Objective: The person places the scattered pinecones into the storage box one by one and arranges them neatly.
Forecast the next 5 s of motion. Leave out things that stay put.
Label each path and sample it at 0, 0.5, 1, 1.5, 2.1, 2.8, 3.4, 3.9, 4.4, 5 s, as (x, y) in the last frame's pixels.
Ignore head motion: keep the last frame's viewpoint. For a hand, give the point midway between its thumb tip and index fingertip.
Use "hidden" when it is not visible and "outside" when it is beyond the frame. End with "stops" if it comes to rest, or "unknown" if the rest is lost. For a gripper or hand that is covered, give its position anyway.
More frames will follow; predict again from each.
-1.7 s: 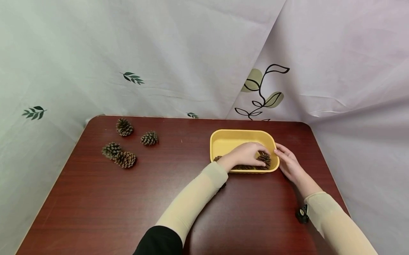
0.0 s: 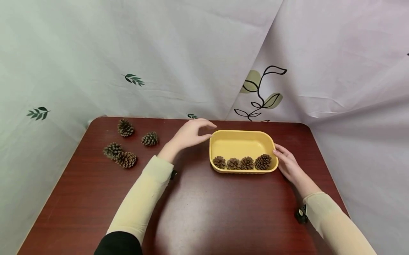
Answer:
brown pinecone: (150, 140) (150, 140) (150, 140) (151, 139) (151, 138) (151, 137) (166, 132) (187, 131) (209, 132) (221, 139)
left hand: (211, 131) (178, 131) (155, 134) (144, 137) (144, 137) (144, 137) (161, 132) (182, 130) (205, 130) (219, 138)

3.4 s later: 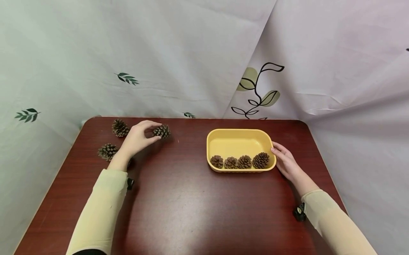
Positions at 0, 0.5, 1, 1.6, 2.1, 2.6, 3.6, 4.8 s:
brown pinecone: (162, 132) (183, 130) (205, 131) (218, 138) (219, 142) (218, 145) stops
left hand: (156, 132) (179, 130) (202, 129) (216, 137) (217, 141) (217, 146) (217, 147) (178, 142)

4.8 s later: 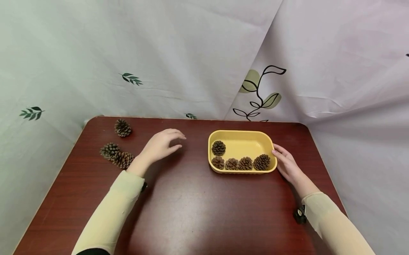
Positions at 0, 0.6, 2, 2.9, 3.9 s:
brown pinecone: (124, 160) hidden (126, 160) (131, 158) (168, 146)
left hand: (180, 143) (148, 145) (115, 160) (121, 158) (161, 145)

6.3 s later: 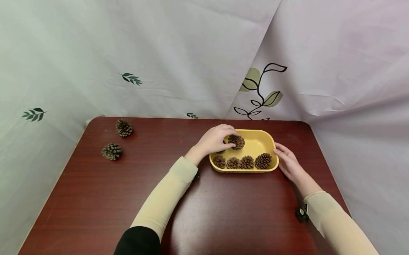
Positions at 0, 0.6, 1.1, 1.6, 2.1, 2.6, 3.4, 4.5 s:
left hand: (236, 141) (237, 148) (236, 148) (234, 147) (232, 144) (218, 138) (183, 133) (134, 137)

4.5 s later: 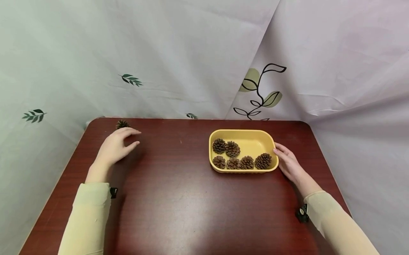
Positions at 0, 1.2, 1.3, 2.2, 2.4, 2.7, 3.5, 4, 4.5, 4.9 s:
brown pinecone: hidden (112, 152) (112, 152) (113, 153) (114, 153) (114, 152) (143, 141) (164, 137) (183, 133) (201, 132)
left hand: (133, 138) (107, 148) (107, 149) (104, 152) (102, 153) (104, 152) (134, 141) (156, 138) (177, 133) (195, 132)

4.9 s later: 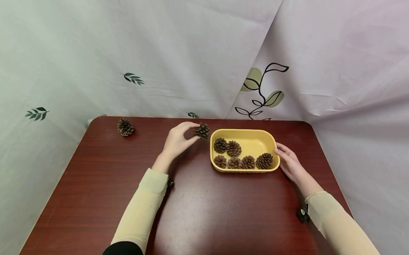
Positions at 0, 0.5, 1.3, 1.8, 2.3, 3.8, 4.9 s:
brown pinecone: (202, 131) (221, 134) (246, 139) (251, 142) (251, 146) stops
left hand: (196, 131) (217, 134) (243, 139) (250, 142) (251, 146) stops

